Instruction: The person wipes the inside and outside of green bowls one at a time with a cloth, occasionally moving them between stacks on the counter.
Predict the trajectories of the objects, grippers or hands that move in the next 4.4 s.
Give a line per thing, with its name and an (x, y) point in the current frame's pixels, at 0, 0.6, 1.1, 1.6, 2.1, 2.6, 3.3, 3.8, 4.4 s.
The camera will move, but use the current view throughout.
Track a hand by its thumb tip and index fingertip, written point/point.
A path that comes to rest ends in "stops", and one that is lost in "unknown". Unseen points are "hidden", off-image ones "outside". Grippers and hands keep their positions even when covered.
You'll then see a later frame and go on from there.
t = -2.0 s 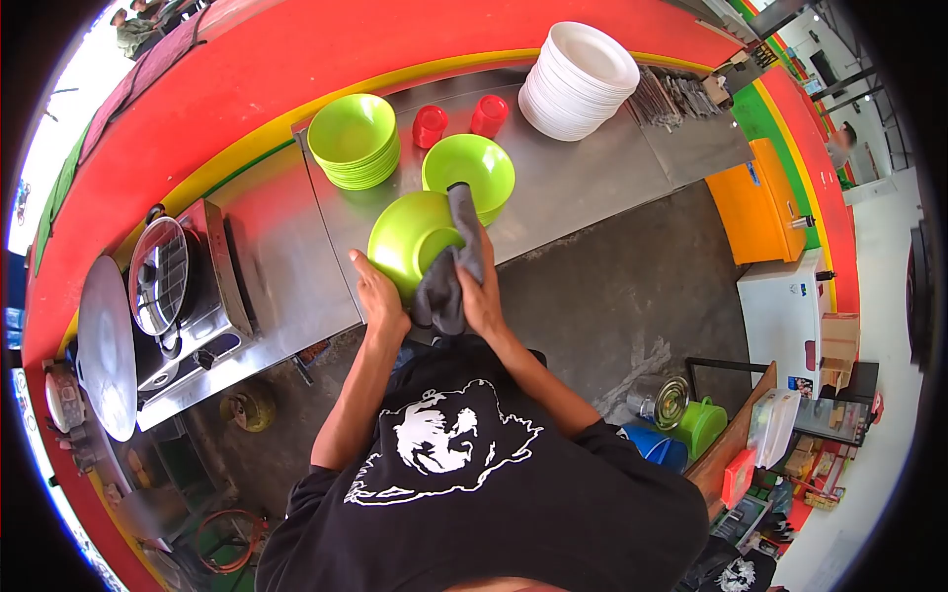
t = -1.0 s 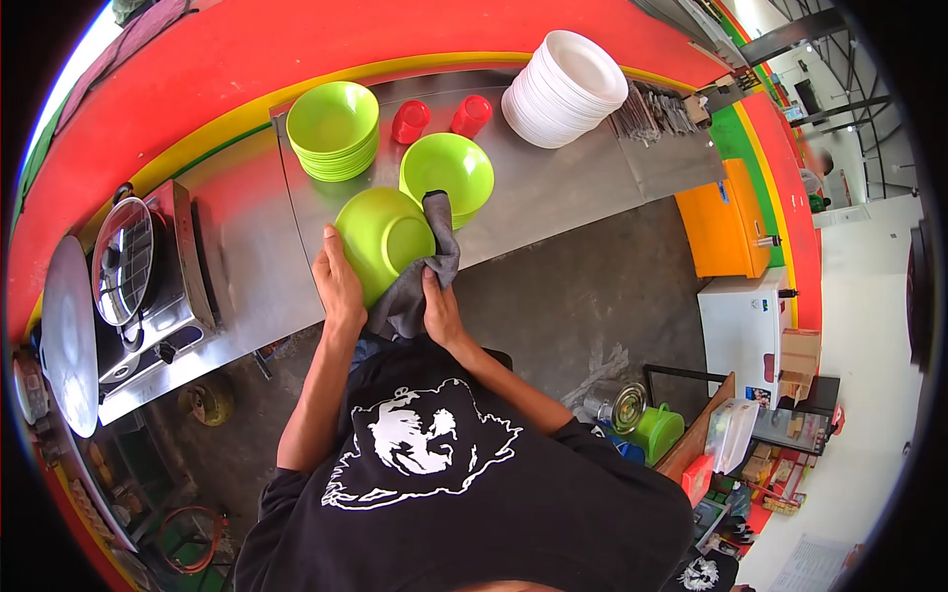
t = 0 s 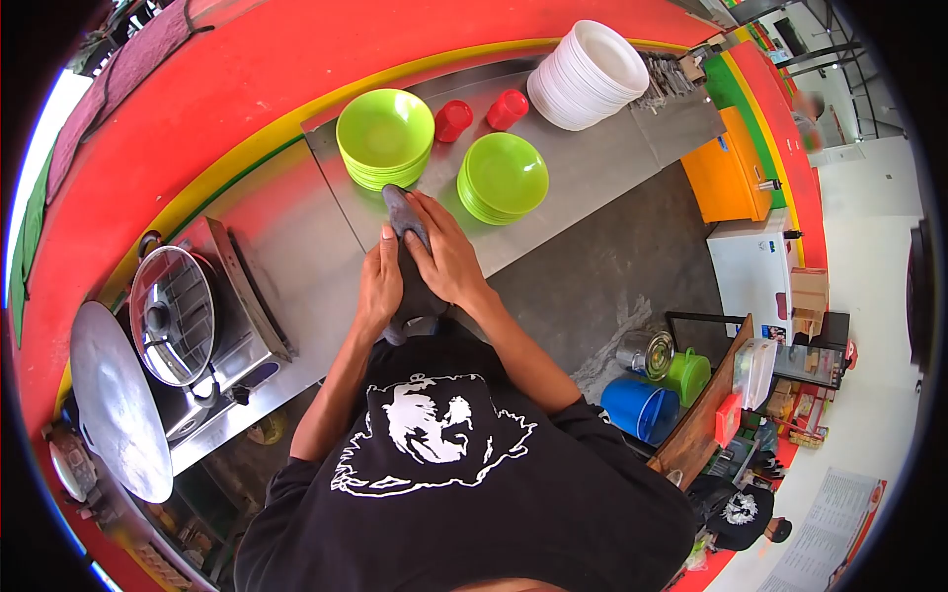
dark grey cloth: (410, 259) (404, 263) (447, 270) (543, 225) (564, 191) (554, 182) (537, 150) (468, 154) (455, 147)
green plastic bowl: (403, 260) (376, 238) (421, 296) (486, 222) (515, 175) (508, 174) stops
left hand: (384, 227)/(410, 236) (329, 218)/(369, 225) (384, 274)/(375, 276) (450, 199)/(448, 178) (486, 158)/(475, 140) (479, 167)/(469, 148) (446, 175)/(426, 165) (367, 159)/(348, 155) (360, 149)/(337, 144)
right hand: (407, 238)/(415, 198) (422, 250)/(424, 231) (477, 257)/(446, 260) (540, 215)/(532, 222) (559, 165)/(555, 177) (552, 159)/(548, 165) (542, 123)/(525, 126) (443, 114)/(442, 119) (428, 124)/(438, 121)

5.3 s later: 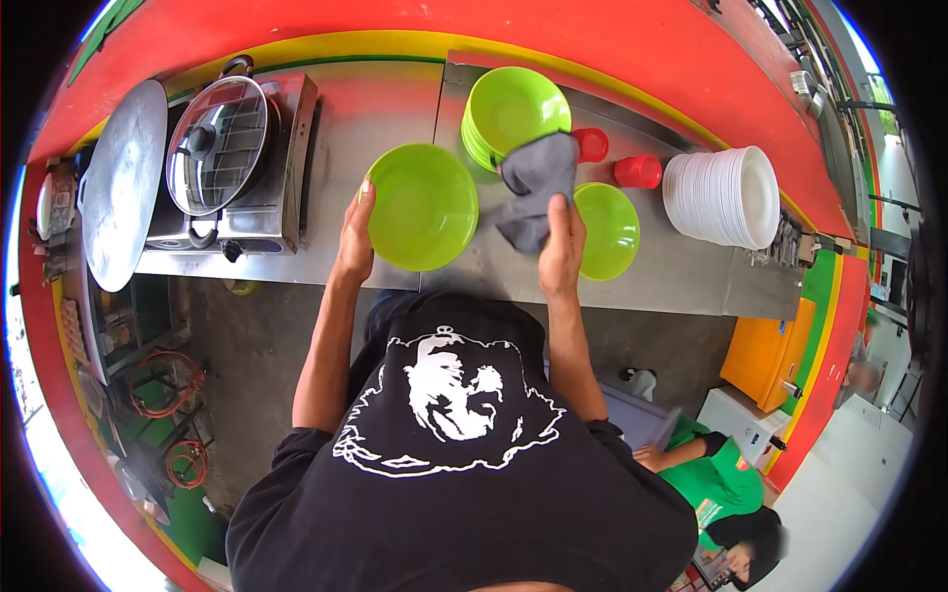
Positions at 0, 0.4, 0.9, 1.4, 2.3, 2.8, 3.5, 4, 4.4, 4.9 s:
dark grey cloth: (535, 186) (466, 198) (510, 223) (526, 254) (478, 280) (466, 245) (469, 296) (477, 266) (452, 275) (449, 282)
green plastic bowl: (421, 207) (437, 203) (496, 200) (526, 225) (478, 232) (445, 261) (477, 257) (474, 238) (439, 250) (438, 263)
left hand: (369, 181)/(400, 173) (401, 175)/(424, 165) (460, 178)/(479, 173) (520, 215)/(510, 192) (459, 229)/(457, 193) (420, 241)/(430, 226) (436, 263)/(451, 231) (467, 264)/(448, 203) (397, 232)/(424, 220) (407, 231)/(432, 231)
right hand: (557, 199)/(535, 189) (425, 243)/(432, 215) (440, 280)/(446, 219) (496, 335)/(495, 278) (434, 374)/(440, 291) (437, 318)/(450, 271) (421, 357)/(428, 267) (452, 301)/(452, 278) (451, 328)/(432, 294) (472, 316)/(439, 294)

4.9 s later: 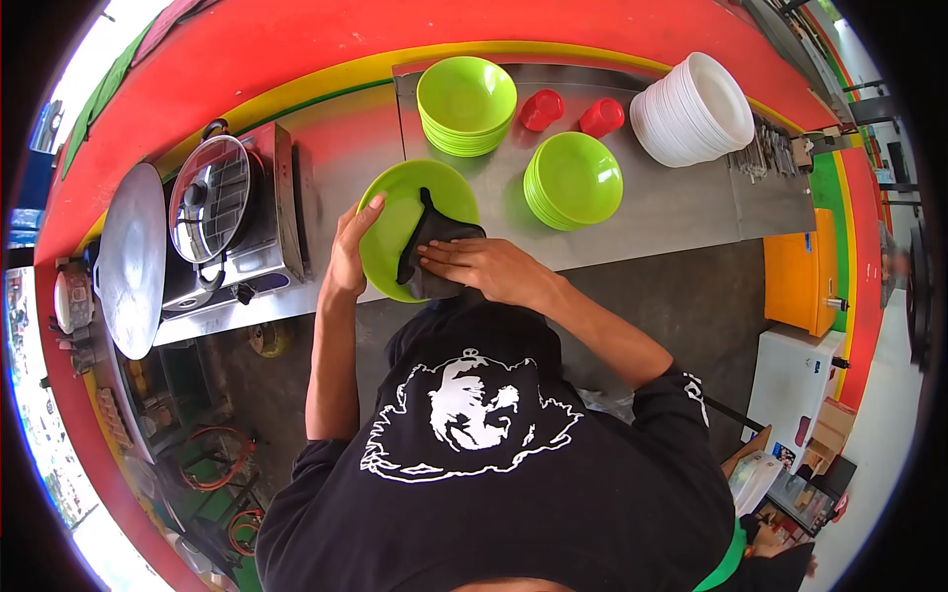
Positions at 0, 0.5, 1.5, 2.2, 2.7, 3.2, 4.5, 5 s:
dark grey cloth: (434, 247) (406, 246) (405, 247) (405, 229) (394, 235) (382, 238) (400, 203) (423, 242)
green plastic bowl: (416, 229) (412, 197) (411, 213) (410, 190) (405, 206) (396, 209) (412, 212) (409, 209)
left hand: (373, 198)/(401, 198) (386, 231)/(366, 206) (368, 193)/(391, 189) (378, 205)/(378, 179) (374, 220)/(377, 199) (366, 222)/(366, 199) (373, 199)/(382, 183) (345, 191)/(377, 177)
right hand: (466, 277)/(427, 261) (427, 282)/(399, 255) (432, 266)/(405, 244) (415, 273)/(401, 252) (413, 280)/(393, 256) (400, 286)/(377, 248) (389, 273)/(393, 205) (455, 270)/(428, 246)

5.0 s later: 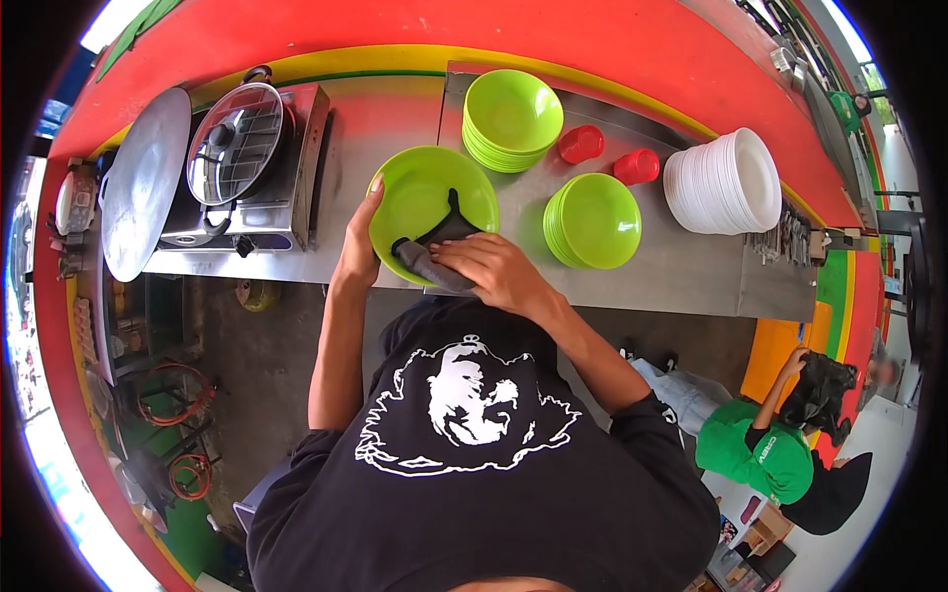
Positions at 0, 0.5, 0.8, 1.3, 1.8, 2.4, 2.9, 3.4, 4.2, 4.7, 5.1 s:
dark grey cloth: (437, 249) (506, 241) (464, 235) (578, 224) (615, 217) (534, 226) (490, 274) (554, 251) (643, 267) (648, 258) (668, 251)
green plastic bowl: (432, 213) (452, 252) (472, 262) (517, 254) (531, 226) (515, 246) (473, 228) (485, 242) (608, 223) stops
left hand: (375, 179)/(409, 172) (388, 219)/(418, 241) (426, 208)/(449, 221) (468, 216)/(493, 231) (482, 211)/(500, 212) (462, 197)/(490, 211) (399, 232)/(423, 249) (436, 229)/(438, 194) (585, 205)/(582, 179) (580, 212)/(575, 186) (566, 199)/(557, 180)
right hand: (461, 285)/(441, 254) (519, 217)/(505, 216) (458, 282)/(453, 236) (574, 270)/(572, 217) (598, 264)/(616, 212) (525, 274)/(527, 223) (538, 212)/(494, 204) (550, 236)/(540, 232) (648, 242)/(641, 252) (651, 233)/(648, 248) (677, 230)/(664, 233)

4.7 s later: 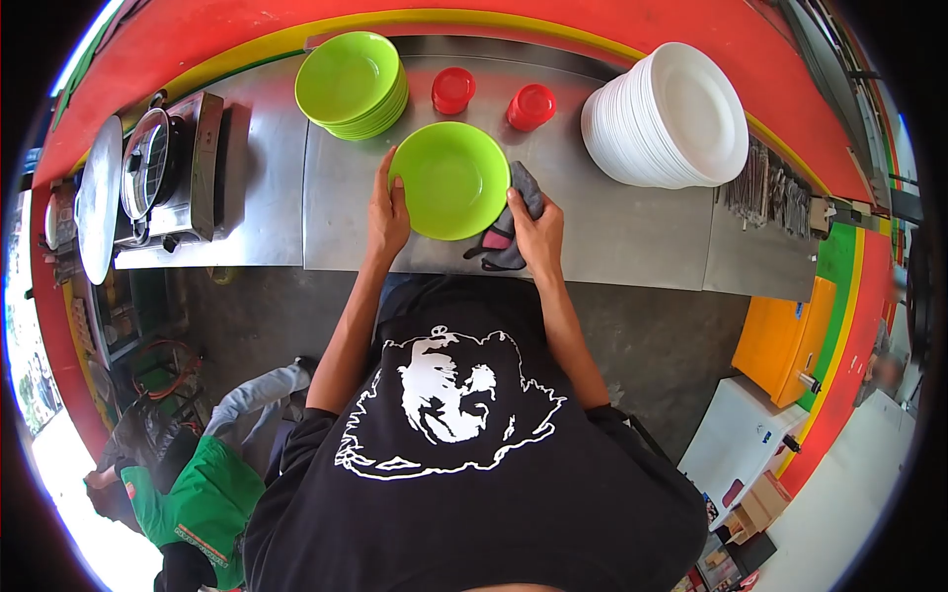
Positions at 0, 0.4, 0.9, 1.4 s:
dark grey cloth: (512, 222) (510, 214) (383, 113) (364, 103)
left hand: (399, 176)/(393, 147) (373, 166)/(371, 144) (278, 77)/(287, 64) (300, 61)/(310, 48)
right hand: (511, 190)/(518, 208) (520, 185)/(511, 190) (393, 85)/(396, 78) (360, 85)/(369, 81)

